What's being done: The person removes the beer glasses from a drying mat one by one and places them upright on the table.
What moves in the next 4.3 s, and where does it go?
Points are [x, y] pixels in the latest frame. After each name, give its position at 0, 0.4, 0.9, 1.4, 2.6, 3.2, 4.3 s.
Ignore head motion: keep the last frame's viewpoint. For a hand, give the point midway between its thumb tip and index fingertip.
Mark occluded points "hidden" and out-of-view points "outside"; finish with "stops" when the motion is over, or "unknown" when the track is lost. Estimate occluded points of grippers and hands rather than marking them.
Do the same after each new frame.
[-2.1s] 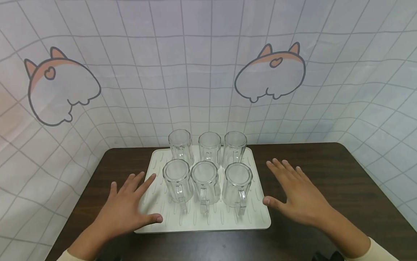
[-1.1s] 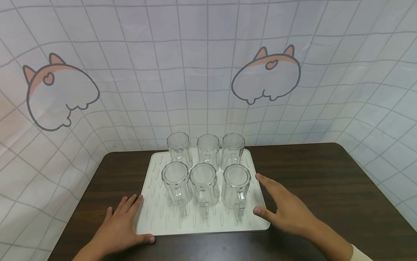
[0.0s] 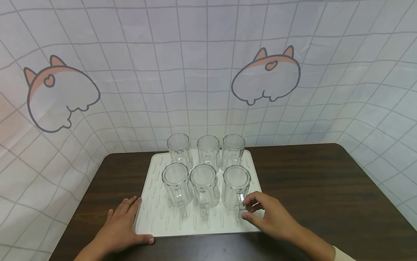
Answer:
clear beer mug: [236, 188] [235, 187] [239, 185] [246, 181] [254, 172] [257, 170] [254, 169]
right hand: [241, 208] [239, 208] [242, 206] [249, 202] [258, 195] [257, 192] [255, 188]

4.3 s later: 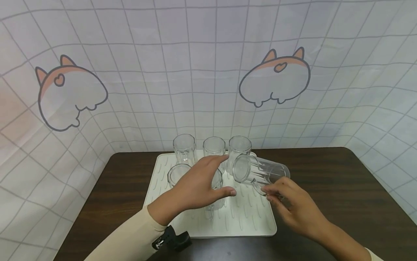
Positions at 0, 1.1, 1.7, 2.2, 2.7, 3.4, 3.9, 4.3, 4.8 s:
clear beer mug: [261, 173] [258, 174] [258, 172] [258, 168] [257, 167] [255, 167] [252, 168] stops
left hand: [230, 171] [241, 170] [236, 171] [235, 170] [235, 168] [236, 174] stops
right hand: [262, 192] [260, 197] [265, 189] [274, 188] [270, 189] [268, 182] [259, 184] [251, 188] [252, 192]

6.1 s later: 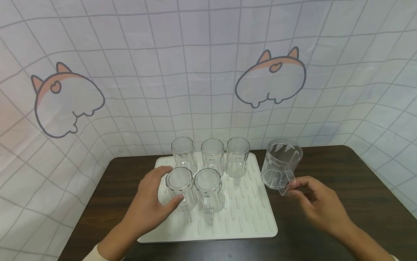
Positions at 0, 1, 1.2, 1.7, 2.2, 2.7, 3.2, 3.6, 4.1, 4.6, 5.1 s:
clear beer mug: [281, 165] [304, 160] [306, 160] [315, 159] [319, 154] [322, 152] [325, 149] [330, 151] [333, 154] [338, 154] [340, 155]
left hand: [179, 181] [161, 209] [160, 213] [158, 215] [155, 218] stops
right hand: [288, 189] [309, 183] [312, 182] [320, 176] [326, 172] [332, 169] [333, 166] [337, 166] [339, 167] [343, 167] [347, 169]

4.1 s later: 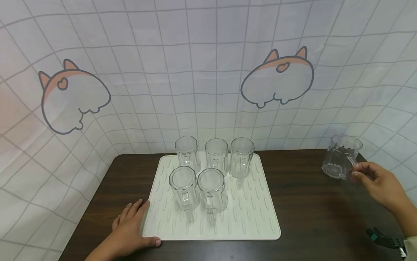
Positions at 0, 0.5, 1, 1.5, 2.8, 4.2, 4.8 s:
right hand: [345, 170] [349, 170] [353, 172] [361, 171] [287, 183] [235, 199] [221, 208]

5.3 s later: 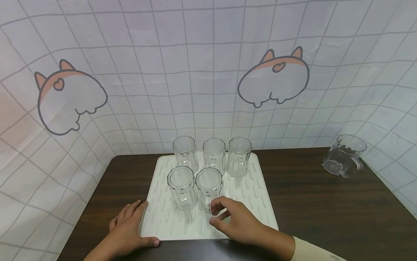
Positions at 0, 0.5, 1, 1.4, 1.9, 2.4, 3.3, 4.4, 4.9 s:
clear beer mug: [210, 189] [210, 189] [213, 188] [221, 187] [234, 183] [241, 182] [243, 181] [238, 180] [237, 180]
right hand: [210, 212] [208, 213] [211, 210] [220, 208] [232, 204] [240, 204] [245, 204] [241, 201] [241, 202]

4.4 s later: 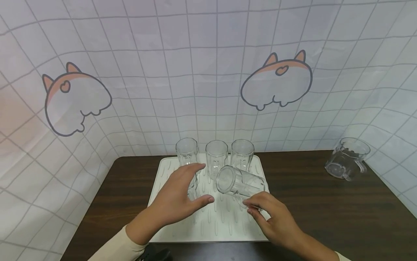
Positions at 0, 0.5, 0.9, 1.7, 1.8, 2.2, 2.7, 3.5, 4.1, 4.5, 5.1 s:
clear beer mug: [240, 182] [240, 182] [238, 183] [241, 178] [241, 177] [240, 175] [237, 178] [235, 180] [239, 178] [252, 175] [269, 172]
left hand: [208, 180] [223, 176] [226, 177] [222, 181] [221, 182] [220, 181] [221, 186] [225, 192] [226, 187] [213, 184] [185, 189]
right hand: [243, 204] [244, 205] [243, 207] [255, 197] [256, 195] [255, 193] [248, 196] [238, 207] [242, 206] [255, 201] [273, 197]

